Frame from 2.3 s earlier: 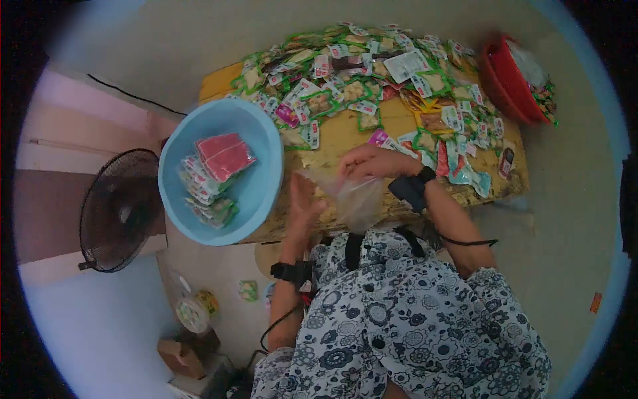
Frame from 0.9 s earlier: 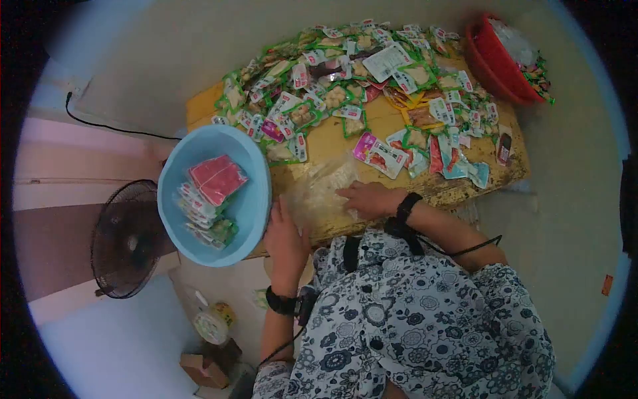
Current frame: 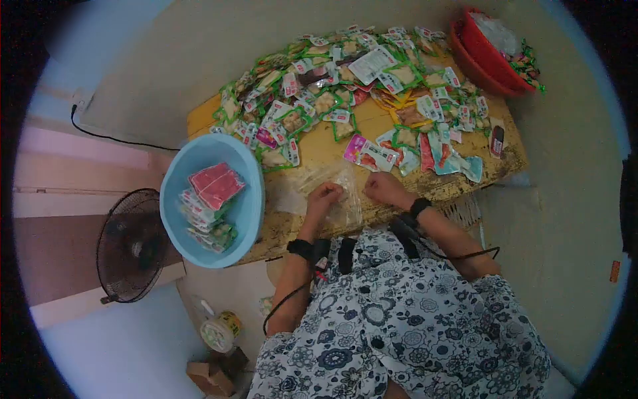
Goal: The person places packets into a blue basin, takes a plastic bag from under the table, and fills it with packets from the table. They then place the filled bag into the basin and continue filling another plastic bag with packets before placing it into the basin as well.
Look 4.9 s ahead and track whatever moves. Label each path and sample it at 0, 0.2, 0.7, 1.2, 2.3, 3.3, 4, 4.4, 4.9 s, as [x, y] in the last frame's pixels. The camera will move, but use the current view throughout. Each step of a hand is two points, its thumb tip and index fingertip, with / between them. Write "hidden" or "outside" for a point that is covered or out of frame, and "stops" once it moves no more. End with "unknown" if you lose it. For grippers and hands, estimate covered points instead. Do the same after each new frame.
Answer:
clear plastic bag: [324, 195] [320, 193] [313, 191] [315, 195] [312, 197] [311, 185] [338, 178] [343, 190] [335, 188]
pink and white snack packet: [371, 155] [371, 155] [371, 155] [373, 153] [370, 170] [325, 191] [342, 180] [346, 190] [336, 190]
left hand: [339, 191]/[341, 189] [343, 193]/[343, 190] [340, 190]/[341, 191] [329, 194]/[332, 194] [332, 194]/[334, 195] [354, 187]/[354, 186] [375, 213]/[376, 212] [320, 191]/[307, 178] [320, 209]/[309, 194]
right hand: [364, 190]/[368, 189] [355, 199]/[360, 200] [344, 196]/[343, 195] [367, 170]/[368, 162] [373, 161]/[375, 157] [351, 186]/[344, 190] [362, 182]/[353, 172] [363, 196]/[360, 185] [352, 187]/[345, 181]

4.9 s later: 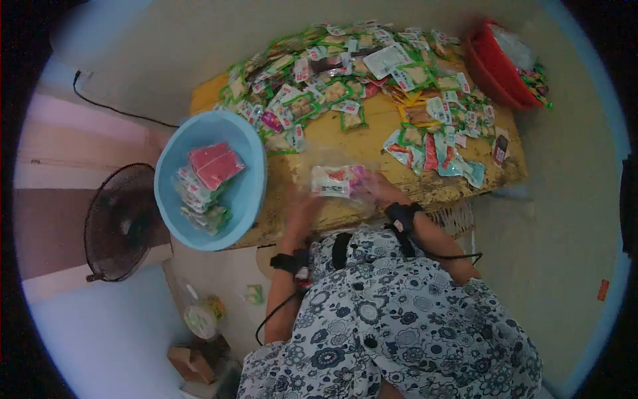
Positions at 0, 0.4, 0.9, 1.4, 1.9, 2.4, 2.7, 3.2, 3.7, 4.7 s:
clear plastic bag: [337, 180] [327, 183] [317, 193] [323, 191] [321, 192] [321, 192] [321, 194] [320, 194] [318, 193] [316, 198]
pink and white snack packet: [339, 182] [329, 186] [312, 196] [306, 196] [305, 198] [306, 198] [306, 198] [299, 201] stops
pink and white snack packet: [387, 60] [387, 60] [387, 60] [387, 60] [387, 60] [385, 59] [375, 50] [383, 145] [390, 194] [353, 186]
left hand: [320, 198]/[311, 183] [346, 203]/[349, 209] [349, 216]/[351, 217] [349, 207]/[352, 215] [340, 212]/[346, 213] [324, 216]/[332, 217] [322, 215]/[329, 214] [348, 183]/[347, 173] [355, 206]/[353, 201] [361, 197]/[354, 192]
right hand: [355, 179]/[348, 173] [345, 194]/[339, 177] [331, 202]/[327, 199] [370, 175]/[368, 177] [418, 97]/[416, 94] [394, 81]/[389, 49] [390, 60]/[389, 43] [399, 136]/[392, 132] [410, 185]/[406, 183] [373, 175]/[366, 173]

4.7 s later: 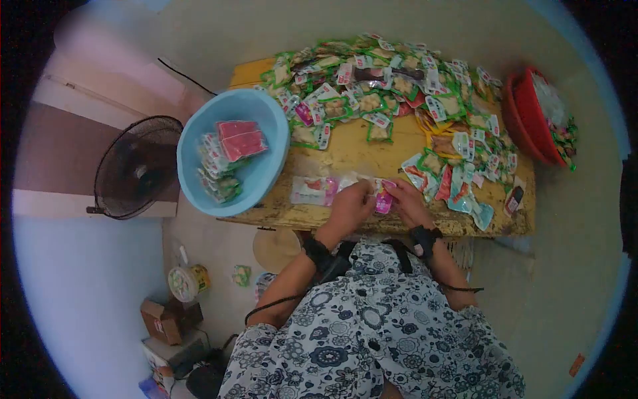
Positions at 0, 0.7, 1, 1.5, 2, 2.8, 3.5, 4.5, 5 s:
clear plastic bag: [331, 191] [336, 185] [335, 187] [328, 182] [330, 178] [329, 180] [323, 180] [329, 180] [322, 177]
pink and white snack packet: [314, 191] [329, 193] [326, 199] [323, 196] [327, 193] [330, 194] [325, 195] [312, 195] [310, 189]
pink and white snack packet: [367, 194] [345, 182] [337, 177] [332, 170] [331, 167] [330, 170] [327, 169] stops
pink and white snack packet: [303, 113] [303, 113] [303, 113] [303, 113] [303, 113] [299, 110] [370, 80] [392, 176] [361, 182]
left hand: [374, 200]/[368, 195] [312, 201]/[299, 180] [310, 202]/[300, 168] [309, 197]/[302, 168] [328, 196]/[332, 171] [327, 198]/[333, 171] [327, 196]/[333, 172] [358, 188]/[349, 189] [362, 186]/[353, 189]
right hand: [389, 185]/[383, 182] [363, 175]/[363, 176] [354, 169]/[355, 168] [356, 168]/[353, 160] [363, 163]/[362, 159] [312, 105]/[307, 97] [371, 89]/[377, 81] [407, 184]/[409, 171] [375, 187]/[374, 183]

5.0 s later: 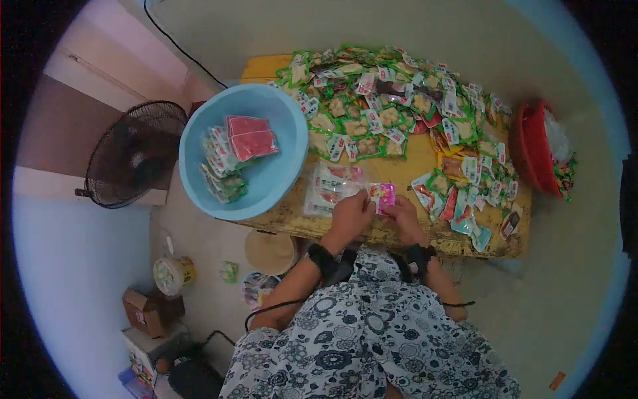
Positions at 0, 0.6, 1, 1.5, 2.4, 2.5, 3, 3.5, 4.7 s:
pink and white snack packet: [372, 197] [348, 209] [340, 206] [332, 205] [342, 200] [341, 200] [334, 203] [331, 205] [329, 206]
left hand: [375, 204]/[365, 204] [326, 201]/[319, 192] [307, 209]/[296, 189] [320, 206]/[303, 187] [329, 205]/[318, 185] [329, 205]/[318, 185] [319, 207]/[309, 190] [313, 205]/[308, 195] [313, 197]/[303, 193]
right hand: [384, 203]/[384, 199] [370, 213]/[368, 214] [364, 219]/[363, 218] [350, 210]/[347, 204] [368, 208]/[367, 207] [366, 209]/[366, 208] [379, 205]/[379, 209] [434, 160]/[435, 156] [442, 119]/[449, 100]

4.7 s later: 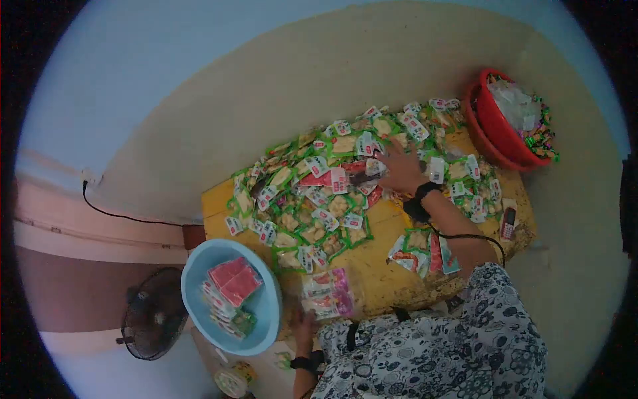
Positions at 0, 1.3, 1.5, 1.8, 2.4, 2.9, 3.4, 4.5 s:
red snack packet: [319, 180] [315, 181] [318, 178] [322, 173] [331, 163] [329, 167] hidden [360, 222]
right hand: [383, 181]/[381, 156] [321, 177]/[318, 153] [311, 206]/[300, 185] [335, 220]/[325, 205] [377, 182]/[368, 169] [340, 161]/[340, 154] [324, 208]/[303, 186] [366, 157]/[355, 131]

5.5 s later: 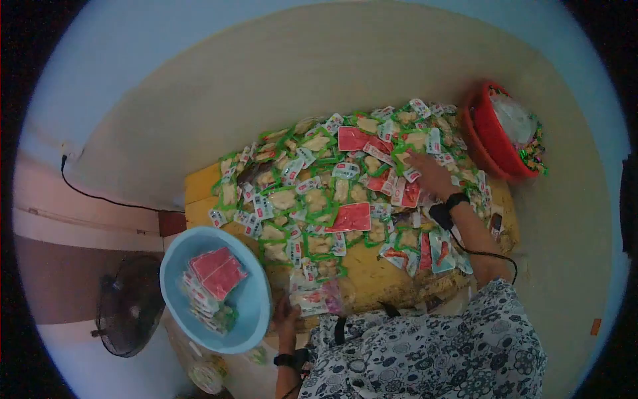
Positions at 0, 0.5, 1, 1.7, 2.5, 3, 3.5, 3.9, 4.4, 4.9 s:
pink and white snack packet: hidden hidden hidden hidden hidden [260, 192] [260, 192] [250, 194] [260, 196] [326, 247]
right hand: [422, 181]/[408, 160] [449, 192]/[437, 178] [450, 203]/[443, 181] [407, 175]/[401, 158] [255, 218]/[246, 198] [333, 182]/[328, 164] [306, 192]/[299, 186] [260, 203]/[253, 189] [271, 201]/[270, 191] [337, 246]/[332, 237]

